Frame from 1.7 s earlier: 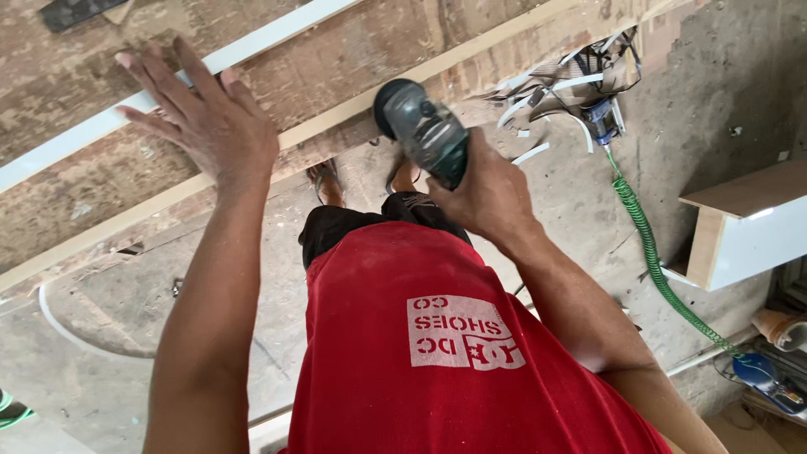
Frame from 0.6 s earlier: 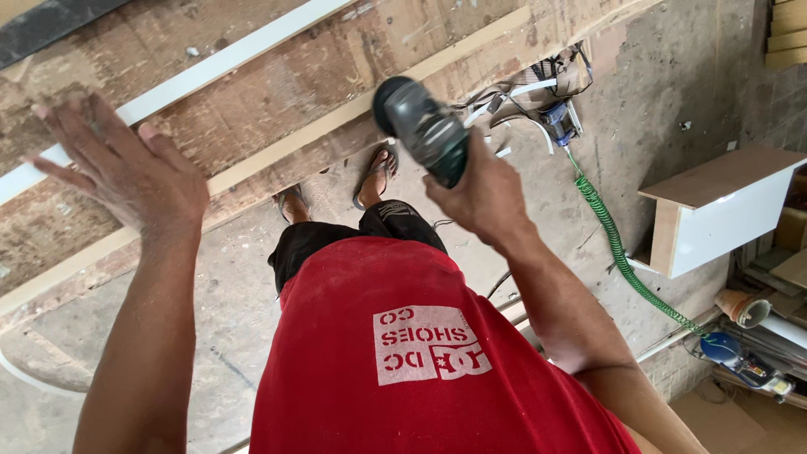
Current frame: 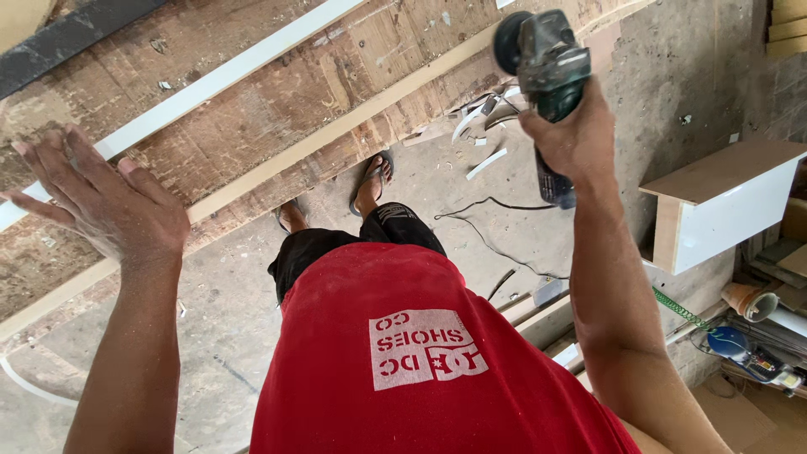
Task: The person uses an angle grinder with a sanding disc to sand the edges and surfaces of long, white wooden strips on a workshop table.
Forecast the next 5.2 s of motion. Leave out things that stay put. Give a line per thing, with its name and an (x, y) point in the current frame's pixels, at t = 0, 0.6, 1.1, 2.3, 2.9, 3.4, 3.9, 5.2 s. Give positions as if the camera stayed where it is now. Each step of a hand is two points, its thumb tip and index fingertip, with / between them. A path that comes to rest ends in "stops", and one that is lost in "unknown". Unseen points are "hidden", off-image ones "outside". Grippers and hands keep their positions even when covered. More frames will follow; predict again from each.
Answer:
angle grinder with sanding disc: (550, 86) (390, 163) (542, 87) (554, 210) (570, 205) (577, 232) (590, 280) (597, 155)
long white-faced wooden strip: (258, 174) (233, 187) (256, 176) (149, 157) outside (29, 319) (230, 197) (186, 223)
left hand: (119, 158)/(71, 124) (112, 157)/(68, 126) (124, 156)/(69, 125) (172, 287)/(139, 222) unknown
right hand: (527, 115)/(561, 92) (395, 212)/(423, 173) (517, 126)/(553, 86) (528, 217)/(557, 202) (544, 215)/(571, 198) unknown

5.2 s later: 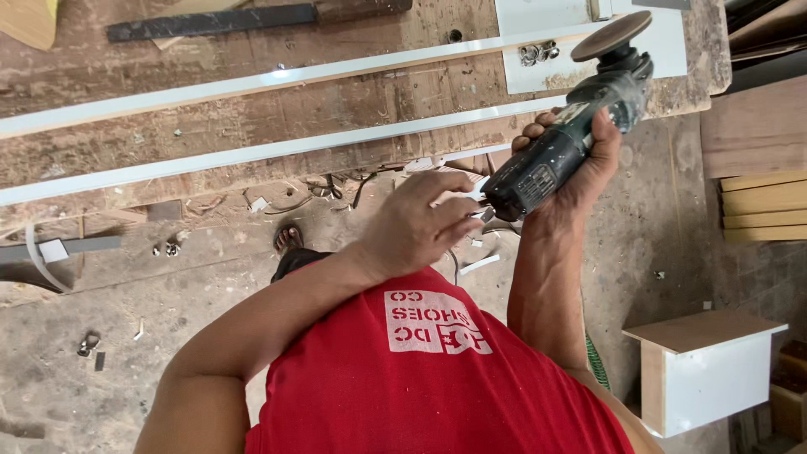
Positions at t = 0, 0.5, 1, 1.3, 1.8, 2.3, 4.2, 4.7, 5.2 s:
angle grinder with sanding disc: (570, 136) (541, 150) (526, 125) (462, 89) (453, 74) (452, 64) hidden hidden hidden
left hand: (476, 216)/(472, 207) (465, 207)/(459, 209) (467, 215)/(453, 194) (447, 214)/(416, 175) (274, 229)/(268, 226) (253, 251)/(258, 255) (273, 318)/(282, 317) (288, 373)/(294, 365) (274, 336)/(270, 334)
right hand: (597, 117)/(556, 113) (559, 132)/(527, 132) (536, 126)/(501, 108) (428, 113)/(448, 106) (426, 102)/(456, 81) (435, 80)/(481, 60) unknown

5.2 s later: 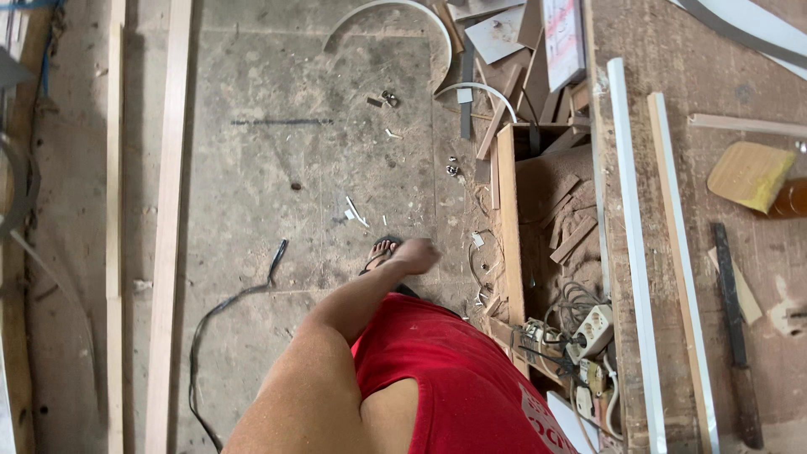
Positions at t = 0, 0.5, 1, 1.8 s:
left hand: (438, 262)/(430, 254) outside/(507, 449) outside/(491, 447) (519, 448)/(508, 437)
right hand: (648, 445)/(632, 420) outside/(614, 428) outside outside

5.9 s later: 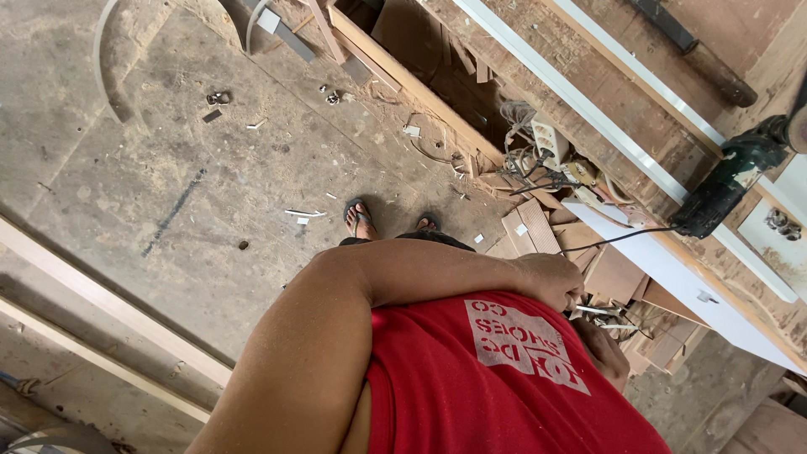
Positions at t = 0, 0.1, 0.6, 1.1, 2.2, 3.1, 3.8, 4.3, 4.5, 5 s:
angle grinder with sanding disc: (738, 174) (738, 174) (738, 174) (738, 174) (738, 174) (738, 174) (742, 172) (796, 207) outside (802, 316)
long white-faced wooden strip: (612, 132) (612, 132) (612, 132) (612, 132) (612, 132) (612, 132) (612, 132) (586, 120) (577, 128) (524, 115)
left hand: (573, 309)/(563, 306) (573, 309)/(563, 306) (565, 308)/(561, 306) (567, 320)/(561, 318) (537, 276)/(528, 281) (522, 183)/(516, 185) (543, 104)/(541, 114) (563, 78)/(573, 80) (568, 101)/(576, 88) (632, 231)/(638, 219)
right hand: (510, 428)/(517, 411) (522, 366)/(529, 348) (570, 338)/(569, 327) (568, 346)/(574, 346) (581, 359)/(561, 358) (618, 336)/(580, 332) (714, 167)/(747, 183) (760, 199)/(776, 204) (773, 252)/(779, 260) (772, 293)/(776, 307)

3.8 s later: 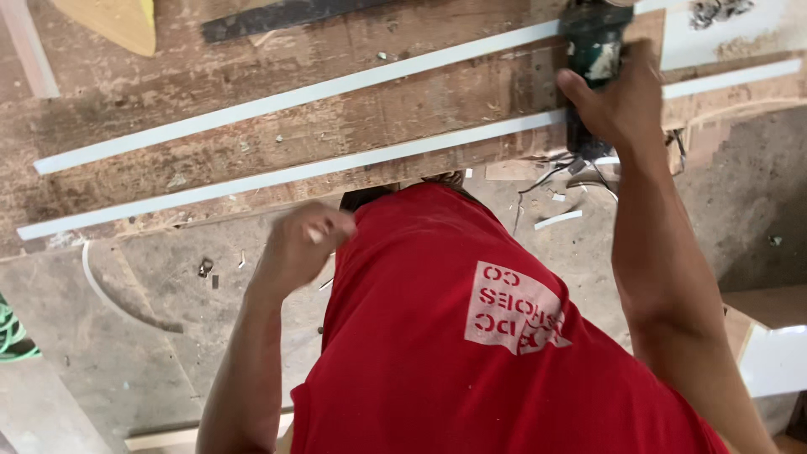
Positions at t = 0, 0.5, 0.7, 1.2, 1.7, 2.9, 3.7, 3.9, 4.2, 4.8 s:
angle grinder with sanding disc: (595, 61) (669, 89) (732, 162) (750, 211) (677, 249) outside outside outside (186, 445) (98, 318)
long white-faced wooden strip: (410, 148) (407, 146) (412, 143) (376, 129) (376, 129) (376, 129) (281, 145) (287, 151) (236, 166) (198, 180)
left hand: (346, 224)/(352, 232) (347, 157)/(354, 156) (366, 184)/(362, 164) (525, 230)/(526, 204) (605, 317)/(589, 298) outside/(300, 446) (87, 250)/(79, 226) (98, 251)/(89, 229) (79, 248)/(63, 235) (31, 239)/(44, 234)
right hand: (563, 75)/(616, 53) (622, 110)/(653, 79) (669, 173)/(692, 153) (698, 212)/(726, 196) (691, 256)/(646, 222) (406, 445)/(389, 415) (257, 446)/(262, 431) (242, 449)/(249, 434) (173, 441)/(208, 411) (94, 348)/(137, 325)

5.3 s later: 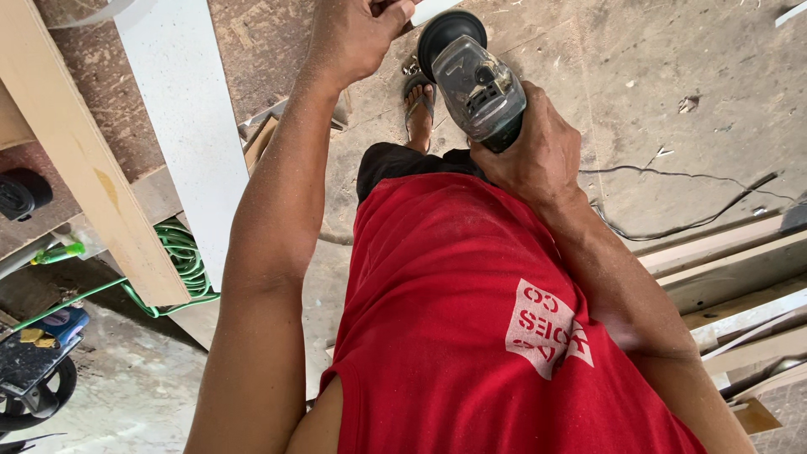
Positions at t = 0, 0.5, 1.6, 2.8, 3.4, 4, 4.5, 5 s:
angle grinder with sanding disc: (474, 86) (468, 82) (515, 60) (661, 16) (500, 51) outside outside (587, 17)
long white-faced wooden strip: (431, 8) (424, 12) (431, 13) outside outside outside outside outside
left hand: (409, 6)/(396, 15) (407, 3)/(385, 18) (406, 3)/(387, 22) (406, 8)/outside (426, 34)/(422, 8) (419, 11)/(419, 11) (413, 19)/(413, 11) (425, 2)/outside
right hand: (477, 139)/(516, 82) (473, 135)/(509, 68) (498, 104)/(549, 71) (620, 53)/(683, 19) (508, 113)/(546, 52) (647, 36)/outside outside (579, 75)/(630, 12)

